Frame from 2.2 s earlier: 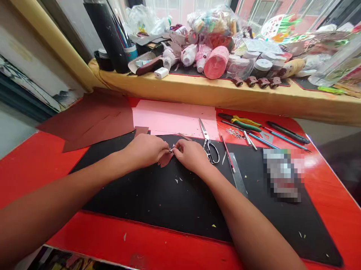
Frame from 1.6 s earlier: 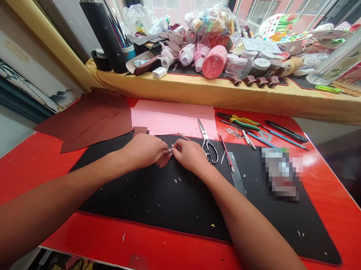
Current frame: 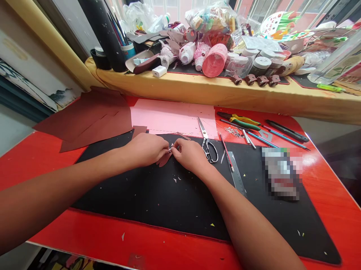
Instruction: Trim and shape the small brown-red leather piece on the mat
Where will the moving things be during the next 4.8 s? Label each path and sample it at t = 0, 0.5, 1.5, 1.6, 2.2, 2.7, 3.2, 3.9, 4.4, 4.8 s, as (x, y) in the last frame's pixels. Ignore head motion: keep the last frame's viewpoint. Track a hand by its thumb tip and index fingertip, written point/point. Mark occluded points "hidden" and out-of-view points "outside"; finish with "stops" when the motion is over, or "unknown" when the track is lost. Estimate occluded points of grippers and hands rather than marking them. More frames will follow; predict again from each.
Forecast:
small metal blade tool: (170, 149) (170, 149) (170, 149) (170, 149) (170, 149) (171, 148) hidden hidden (162, 142) (161, 143)
left hand: (167, 150)/(160, 163) (168, 151)/(160, 162) (167, 151)/(158, 162) (166, 150)/(158, 161) (165, 149)/(156, 158) (168, 152)/(161, 165) (157, 154)/(159, 166) (165, 150)/(163, 153) (164, 148)/(162, 143) (161, 146)/(161, 150)

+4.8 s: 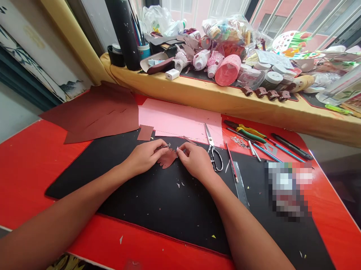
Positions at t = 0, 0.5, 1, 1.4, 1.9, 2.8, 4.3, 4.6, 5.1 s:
thin red-handled craft tool: (231, 161) (231, 161) (231, 161) hidden hidden (187, 149) stops
left hand: (168, 149)/(167, 152) (167, 149)/(171, 150) (165, 146)/(166, 145) (167, 148)/(168, 148) (167, 147)/(168, 146) (163, 143)/(168, 144) stops
right hand: (179, 150)/(179, 153) (179, 150)/(179, 153) (179, 150)/(180, 153) (215, 139)/(214, 140) (222, 135)/(222, 135) (191, 150)/(191, 149) (191, 151)/(191, 151) stops

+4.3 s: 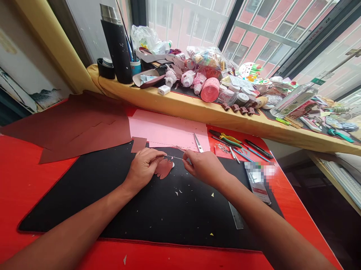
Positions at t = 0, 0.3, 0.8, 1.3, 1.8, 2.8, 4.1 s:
thin red-handled craft tool: (184, 159) (184, 159) (185, 160) (185, 160) (185, 161) (202, 151) (216, 161)
left hand: (163, 156)/(167, 156) (162, 157)/(167, 156) (160, 157)/(167, 157) (161, 156)/(167, 157) (161, 158)/(168, 158) (159, 153)/(159, 153) (165, 164)/(168, 165)
right hand: (187, 160)/(186, 160) (188, 161)/(187, 161) (188, 161)/(188, 161) (188, 160)/(188, 160) (188, 161)/(188, 161) (199, 145)/(200, 145) (174, 161)/(173, 161)

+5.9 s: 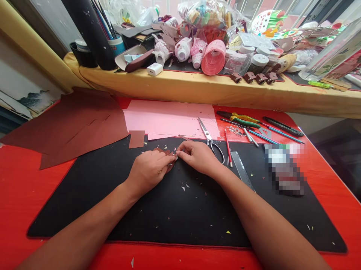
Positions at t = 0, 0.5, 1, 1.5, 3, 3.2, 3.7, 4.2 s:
left hand: (171, 160)/(174, 159) (170, 160)/(174, 159) (169, 159)/(175, 159) (170, 160)/(175, 159) (171, 155)/(165, 169) (172, 157)/(165, 171) stops

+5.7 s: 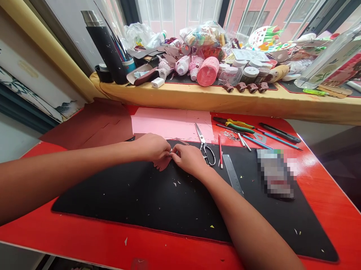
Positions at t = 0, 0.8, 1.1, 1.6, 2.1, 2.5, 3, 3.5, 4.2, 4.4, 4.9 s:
small brown-red leather piece: (162, 163) (163, 156) (160, 154) stops
small metal blade tool: hidden (169, 162) (170, 165) (170, 165) (170, 167) (166, 172) (168, 167) (167, 169) stops
left hand: (168, 153)/(159, 163) (166, 160)/(168, 159) (168, 160)/(168, 161) (168, 159)/(168, 162) (168, 159)/(169, 160) (161, 165)/(168, 161) (164, 160)/(171, 157) (163, 163)/(170, 157) (165, 163)/(170, 157) (162, 165)/(170, 157) (165, 163)/(170, 156)

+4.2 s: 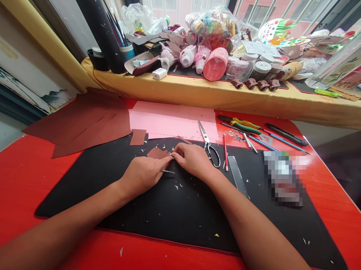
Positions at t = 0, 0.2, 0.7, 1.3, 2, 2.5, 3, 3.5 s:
small brown-red leather piece: (158, 154) (158, 154) (158, 153) (163, 159) (164, 163) stops
small metal blade tool: (168, 172) (168, 173) (167, 171) (163, 160) (170, 154) (170, 155) (171, 154) hidden
left hand: (166, 164)/(171, 157) (163, 165)/(171, 157) (166, 163)/(171, 156) (167, 165)/(168, 165) (165, 156)/(159, 164) (168, 155)/(160, 167) (168, 156)/(159, 167) (166, 160)/(161, 169)

